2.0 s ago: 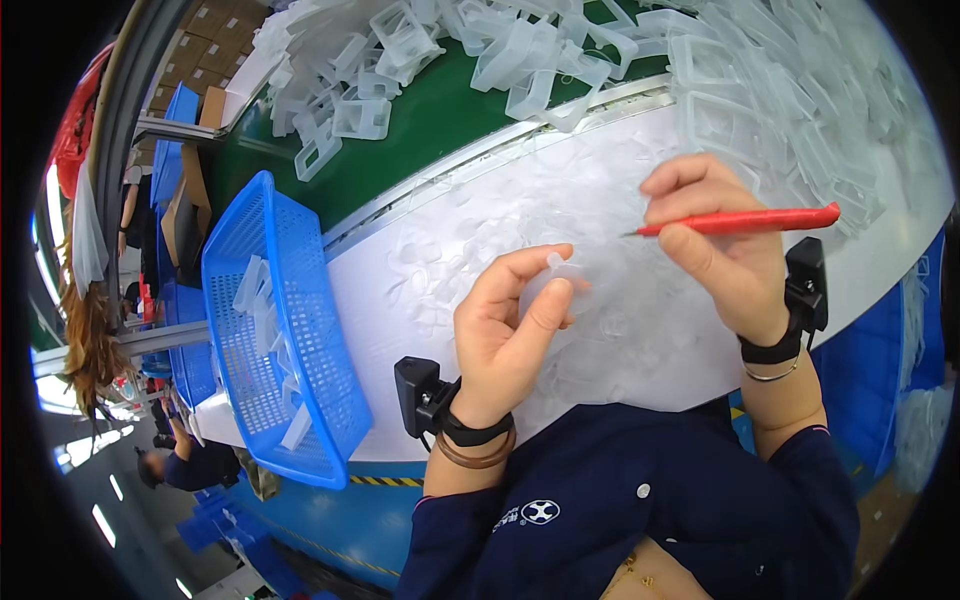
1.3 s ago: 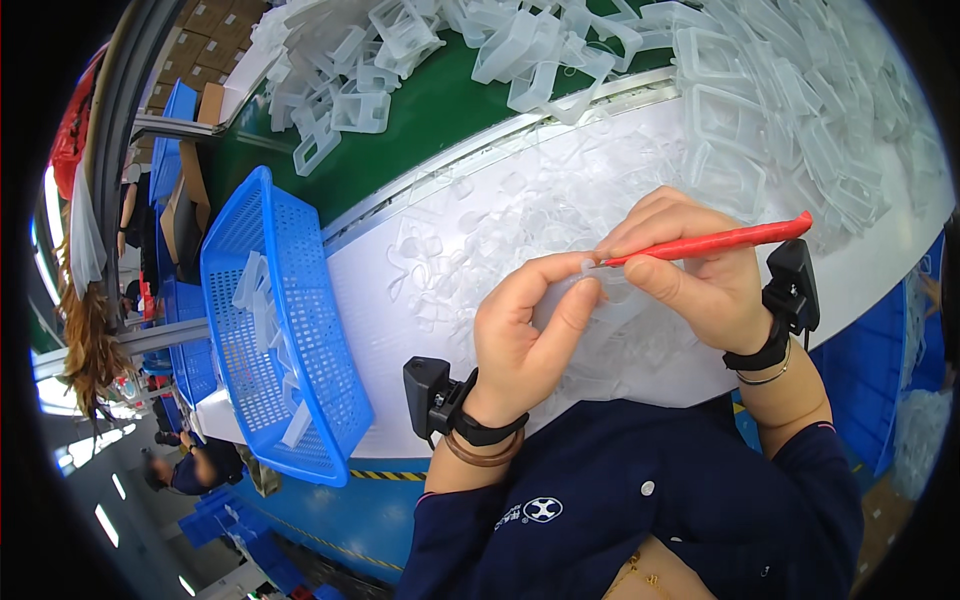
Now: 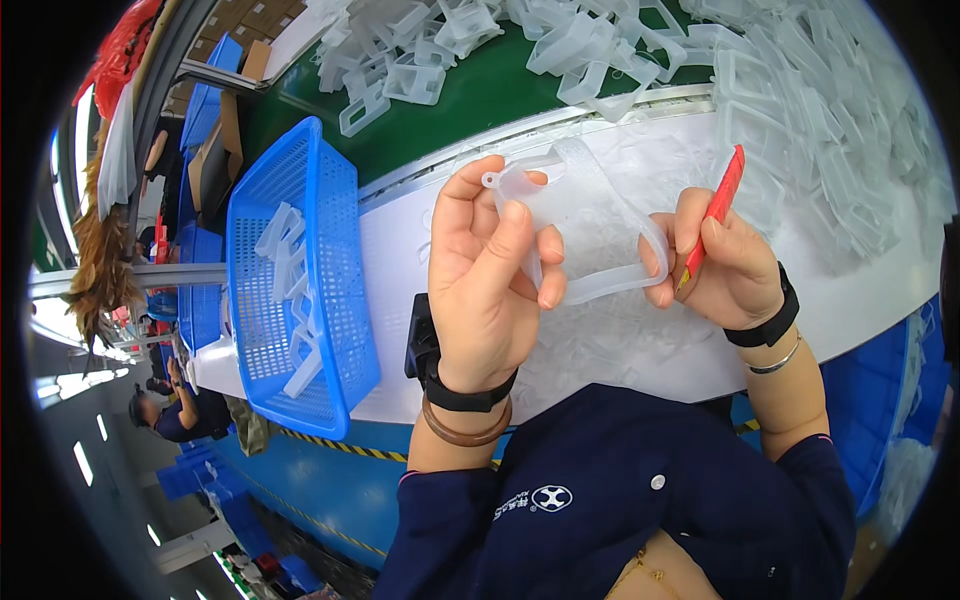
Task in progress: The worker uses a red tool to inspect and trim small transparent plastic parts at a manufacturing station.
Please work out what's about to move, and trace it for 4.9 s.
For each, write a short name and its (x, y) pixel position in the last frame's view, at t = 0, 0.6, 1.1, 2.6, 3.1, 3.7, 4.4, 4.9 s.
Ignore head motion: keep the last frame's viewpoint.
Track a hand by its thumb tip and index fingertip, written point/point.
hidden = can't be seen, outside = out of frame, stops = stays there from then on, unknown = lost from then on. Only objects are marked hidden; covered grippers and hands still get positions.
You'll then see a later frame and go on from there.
red craft knife: (714, 217) (737, 290) (757, 190) (754, 175) (708, 255) (717, 201) (687, 225) (700, 228)
translucent plastic case: (578, 222) (552, 269) hidden hidden hidden hidden hidden hidden
translucent plastic case: hidden hidden hidden (565, 215) (632, 297) (632, 276) (562, 223) (580, 247)
left hand: (509, 206)/(495, 158) (486, 310)/(496, 316) (557, 127)/(543, 94) (563, 244)/(555, 188) (607, 281)/(616, 245) (603, 269)/(594, 209) (500, 206)/(511, 178) (504, 234)/(497, 190)
right hand: (711, 216)/(686, 248) (655, 297)/(660, 289) (695, 193)/(688, 190) (719, 180)/(702, 188) (680, 317)/(663, 326) (705, 213)/(684, 230) (675, 232)/(654, 249) (700, 226)/(675, 262)

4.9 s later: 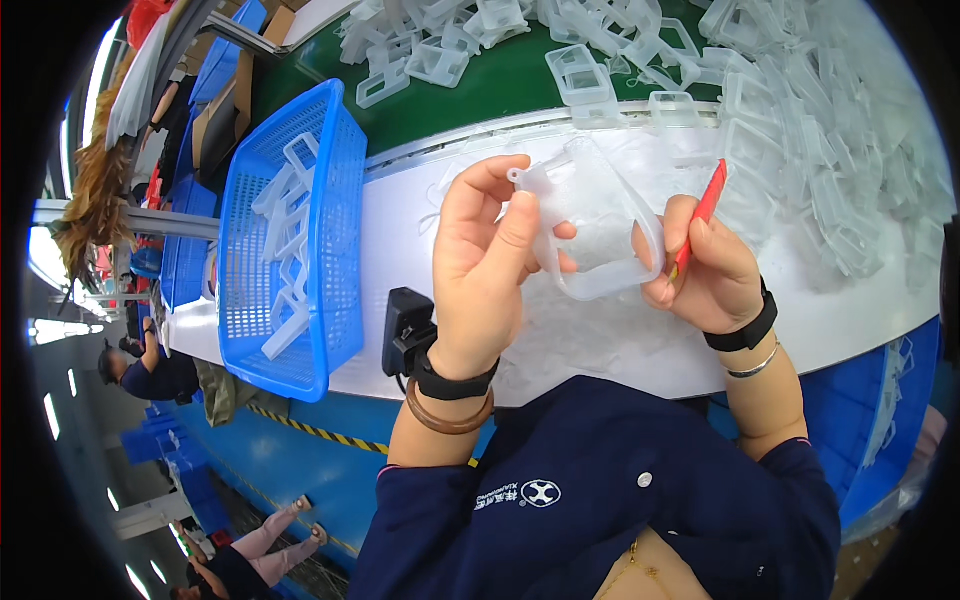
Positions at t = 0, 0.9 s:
translucent plastic case: (590, 219) (624, 179)
left hand: (520, 197)/(517, 158) (593, 235)/(593, 231)
right hand: (701, 214)/(676, 244) (701, 188)/(677, 212)

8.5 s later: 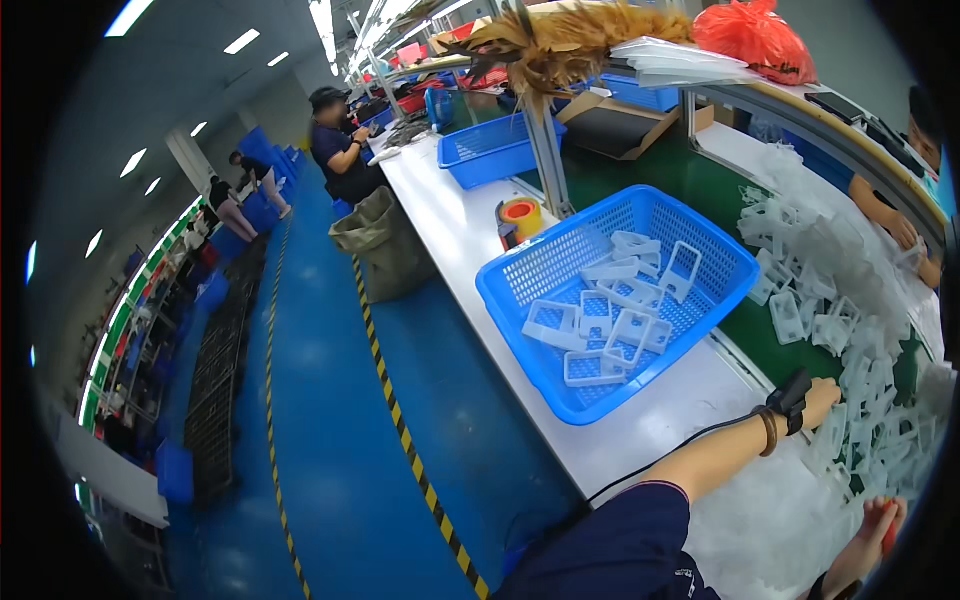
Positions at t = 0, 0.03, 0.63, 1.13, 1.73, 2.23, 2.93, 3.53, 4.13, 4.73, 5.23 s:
red craft knife: hidden hidden (848, 515) (837, 517) (841, 528) (831, 538) (823, 553) (820, 538) (844, 539) (823, 548) (809, 525)
translucent plastic case: hidden hidden (820, 475) (814, 488) (817, 513) (799, 484) (792, 508) (796, 506) (790, 498) (798, 467) (777, 503)
left hand: (826, 405)/(838, 401) (828, 407)/(839, 404) (799, 491)/(816, 472) (791, 508)/(806, 489) (792, 537)/(812, 518) (778, 479)/(796, 448) (767, 505)/(788, 474) (765, 524)/(793, 498) (773, 487)/(788, 467) (789, 466)/(797, 445) (786, 491)/(796, 461)

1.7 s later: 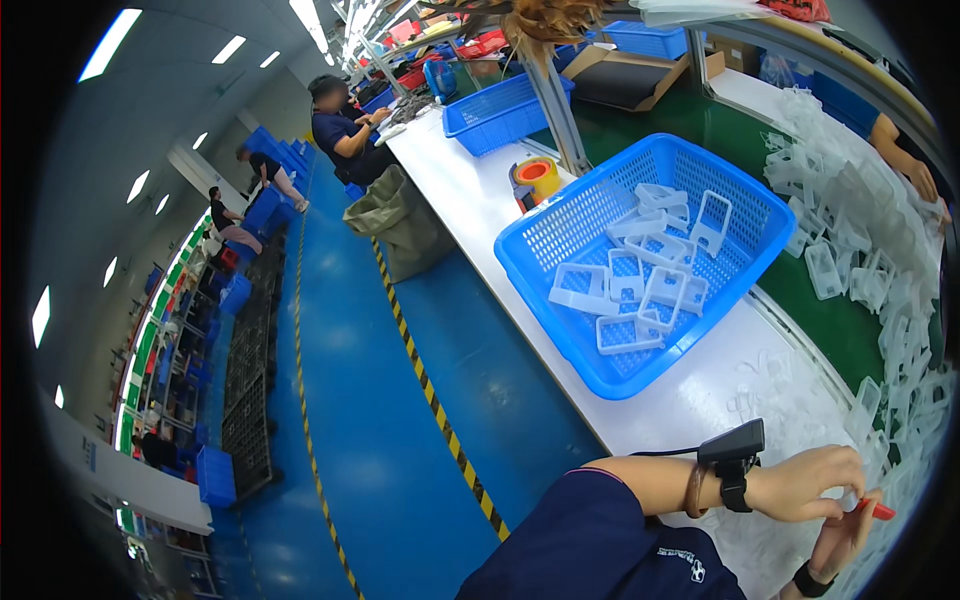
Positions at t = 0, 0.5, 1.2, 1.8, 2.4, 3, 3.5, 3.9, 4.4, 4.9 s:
red craft knife: (873, 508) (863, 521) (855, 536) (853, 520) (875, 521) (855, 530) (844, 506) (854, 537) (844, 530) (850, 547)
translucent plastic case: (852, 492) (836, 460) (828, 487) (832, 485) (826, 475) (836, 441) (814, 481) (837, 468) (829, 479) (817, 497)
left hand: (826, 518)/(847, 498) (815, 455)/(834, 421) (803, 483)/(825, 449) (801, 504)/(830, 475) (810, 463)/(825, 441) (827, 440)/(835, 418) (823, 469)/(833, 434) (814, 471)/(831, 436) (812, 487)/(832, 449) (800, 506)/(824, 478)
right hand: (872, 502)/(861, 502) (850, 500)/(850, 495) (845, 512)/(843, 508) (846, 503)/(839, 498) (878, 520)/(870, 516) (832, 524)/(835, 524) (820, 504)/(816, 497) (839, 509)/(845, 503) (827, 502)/(831, 498) (868, 493)/(882, 493)

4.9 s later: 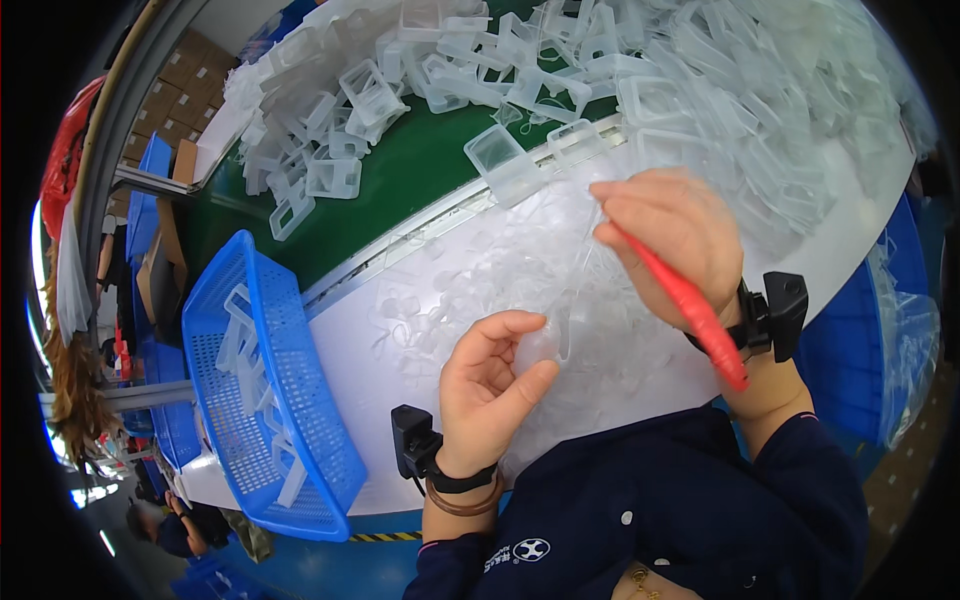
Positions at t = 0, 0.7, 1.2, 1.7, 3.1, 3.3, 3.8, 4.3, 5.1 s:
red craft knife: (678, 297) (649, 291) (621, 380) (647, 277) (631, 313) (657, 281) (665, 386) (702, 264) (700, 228)
translucent plastic case: (552, 333) (542, 332) (532, 338) (537, 332) (512, 343) (523, 342) (511, 389) (229, 422) (221, 401)
left hand: (547, 371)/(527, 315) (543, 349)/(532, 318) (541, 343)/(529, 321) (532, 343)/(527, 319) (456, 329)/(432, 284) (450, 345)/(427, 298) (437, 425)/(447, 432) (236, 456)/(222, 455) (257, 458)/(203, 440)
right hand: (597, 235)/(613, 210) (566, 330)/(562, 316) (557, 353)/(556, 332) (572, 321)/(566, 312) (618, 335)/(600, 358) (650, 279)/(629, 313) (591, 392)/(604, 380) (637, 276)/(641, 267) (643, 224)/(649, 213)

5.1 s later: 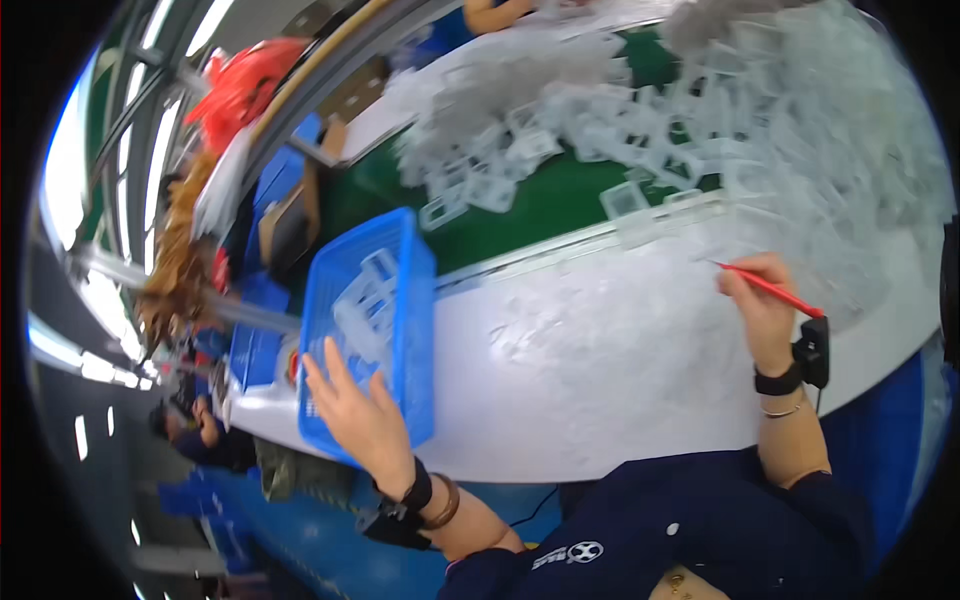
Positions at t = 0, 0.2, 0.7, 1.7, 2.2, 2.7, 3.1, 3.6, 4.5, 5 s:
red craft knife: (768, 288) (788, 282) (716, 269) (662, 305) (739, 322) (724, 324) (722, 333) (722, 336) (772, 285) (717, 340)
translucent plastic case: (629, 213) (629, 213) (627, 197) (641, 261) (648, 304) (636, 314) (639, 317) (640, 318) (632, 328) (628, 315)
left hand: (368, 378)/(330, 346) (551, 248)/(550, 214) (589, 187)/(586, 181) (598, 333)/(602, 298) (620, 325)/(611, 294) (637, 352)/(628, 318) (638, 349)/(623, 311) (640, 349)/(627, 311) (621, 343)/(609, 300) (621, 339)/(601, 301)
right hand: (726, 278)/(732, 270) (740, 264)/(742, 263) (681, 278)/(677, 280) (636, 367)/(629, 354) (684, 326)/(688, 320) (672, 331)/(678, 326) (668, 337)/(674, 330) (666, 340)/(672, 333) (711, 283)/(719, 279) (660, 346)/(664, 337)

